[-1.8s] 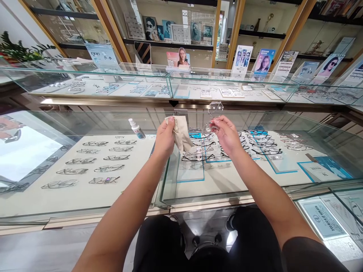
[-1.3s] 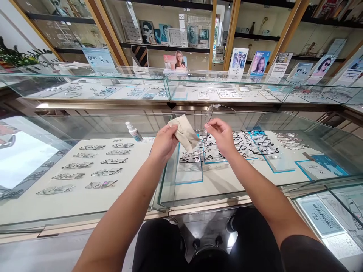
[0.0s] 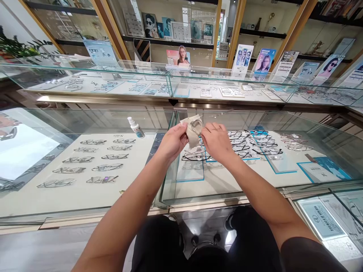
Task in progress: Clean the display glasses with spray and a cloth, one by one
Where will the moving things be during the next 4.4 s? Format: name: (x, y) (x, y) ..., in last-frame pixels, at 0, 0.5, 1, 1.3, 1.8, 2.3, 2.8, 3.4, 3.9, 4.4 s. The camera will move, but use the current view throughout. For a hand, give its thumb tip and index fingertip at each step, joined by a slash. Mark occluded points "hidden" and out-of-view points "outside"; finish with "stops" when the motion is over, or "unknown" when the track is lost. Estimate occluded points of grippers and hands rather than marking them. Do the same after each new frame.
beige cleaning cloth: (193, 129) (175, 134) (144, 148) stops
thin silver-framed glasses: (201, 127) (209, 120) (208, 121) (202, 129) (203, 131) (196, 120) (194, 120) (195, 117) (195, 119) (194, 108)
left hand: (190, 122)/(194, 124) (178, 119)/(181, 123) (186, 129)/(178, 110) (201, 138)/(189, 115) (202, 139)/(191, 122) (187, 126)/(171, 111) (188, 125)/(170, 111) (188, 124)/(172, 111) (187, 124)/(172, 116) (186, 116)/(167, 103)
right hand: (202, 134)/(202, 136) (211, 127)/(209, 129) (210, 127)/(208, 131) (207, 131)/(208, 136) (207, 131)/(210, 138) (205, 130)/(214, 113) (203, 128)/(211, 115) (205, 127)/(213, 112) (206, 126)/(213, 110) (208, 119)/(216, 104)

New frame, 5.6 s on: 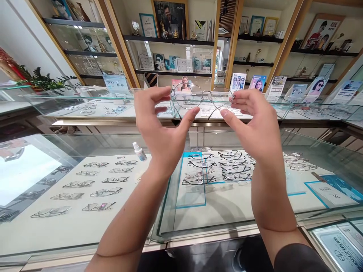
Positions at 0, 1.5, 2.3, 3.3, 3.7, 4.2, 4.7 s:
thin silver-framed glasses: (204, 99) (204, 93) (199, 92) (198, 92) (196, 93) stops
left hand: (200, 110)/(173, 89) (196, 108)/(176, 91) (196, 106)/(167, 89) (193, 108)/(158, 81) (189, 114)/(155, 83) (191, 116)/(157, 86) (189, 112)/(163, 87)
right hand: (221, 112)/(230, 98) (221, 111)/(230, 87) (220, 109)/(227, 88) (242, 91)/(229, 79) (236, 92)/(226, 83) (233, 92)/(222, 85) (230, 89)/(217, 87)

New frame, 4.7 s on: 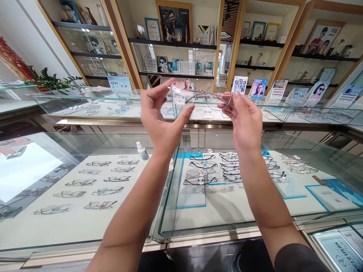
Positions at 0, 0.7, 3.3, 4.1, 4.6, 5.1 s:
black-framed glasses: hidden hidden hidden (266, 163) (209, 149) (202, 156)
right hand: (233, 92)/(221, 90) (232, 93)/(217, 99) (276, 173)/(273, 170) (274, 168)/(271, 166) (212, 150)/(209, 149) (206, 159)/(201, 158)

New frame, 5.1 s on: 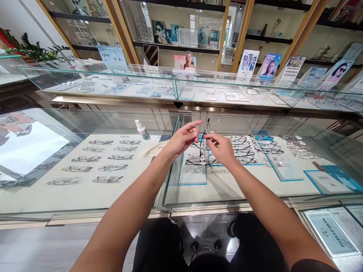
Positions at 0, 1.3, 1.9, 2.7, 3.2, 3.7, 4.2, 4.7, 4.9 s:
black-framed glasses: (204, 138) (205, 138) (206, 137) (207, 135) (209, 132) (226, 123) (237, 119) (231, 122) (227, 124)
small white spray bottle: (142, 130) (142, 130) (142, 130) (142, 130) (142, 130) (142, 130) (140, 125) (148, 119) (176, 120)
left hand: (199, 134)/(202, 123) (206, 138)/(203, 136) (199, 133)/(197, 133) (192, 129)/(192, 126) (201, 136)/(203, 132) (198, 136)/(200, 127) (150, 131)/(132, 124) (160, 124)/(156, 119) (182, 131)/(182, 123)
right hand: (208, 140)/(203, 139) (207, 138)/(207, 139) (209, 137)/(209, 139) (212, 135)/(214, 137) (214, 134)/(216, 136) (229, 125)/(230, 125) (236, 122)/(238, 120) (229, 125)/(233, 125) (224, 128)/(226, 129)

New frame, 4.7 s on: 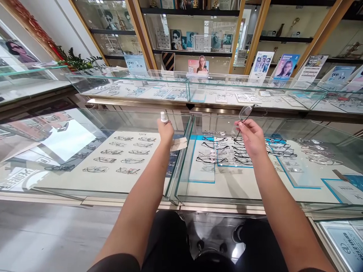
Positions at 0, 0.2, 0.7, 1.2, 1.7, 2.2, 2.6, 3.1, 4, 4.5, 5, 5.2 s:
black-framed glasses: (241, 122) (237, 124) (225, 132) (221, 133) (227, 130) (230, 128) (230, 129) stops
small white spray bottle: (164, 119) (189, 119) (206, 134) (208, 131) (211, 135) (185, 117) (165, 121) (167, 123) stops
left hand: (174, 123)/(171, 118) (194, 130)/(194, 123) (200, 118)/(206, 137) (209, 127)/(209, 136) (216, 133)/(211, 142) (190, 118)/(189, 122) (170, 128)/(167, 124) (173, 130)/(163, 122) (182, 143)/(182, 142) (180, 128)/(180, 128) (185, 133)/(182, 131) (186, 134)/(182, 133)
right hand: (239, 125)/(243, 125) (233, 127)/(236, 129) (222, 134)/(224, 137) (220, 135)/(221, 139) (227, 130)/(227, 133) (230, 128)/(231, 131) (231, 129)/(231, 131) (230, 130)/(231, 132) stops

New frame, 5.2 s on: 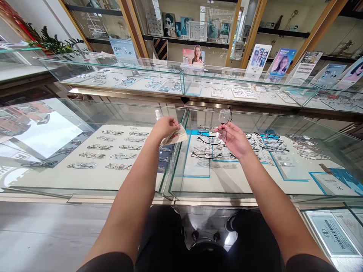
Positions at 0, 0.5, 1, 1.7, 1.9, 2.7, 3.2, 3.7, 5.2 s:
beige cleaning cloth: (176, 135) (177, 136) (177, 136) (178, 136) (179, 136) (198, 128) (206, 144) (202, 150) (206, 142)
black-framed glasses: (223, 125) (223, 126) (223, 125) (222, 126) (222, 126) (220, 130) (221, 139) (219, 143) (220, 135)
left hand: (180, 128)/(176, 128) (182, 130)/(181, 130) (184, 131)/(183, 131) (186, 129)/(183, 129) (186, 127)/(183, 128) (194, 116)/(188, 116) (208, 129)/(203, 130) (212, 138)/(207, 136) (211, 126)/(204, 126)
right hand: (224, 126)/(225, 128) (223, 126)/(225, 128) (224, 126)/(225, 128) (223, 127)/(223, 128) (223, 127)/(223, 129) (222, 134)/(222, 134) (227, 153)/(228, 151) (227, 161)/(227, 159) (224, 141)/(225, 141)

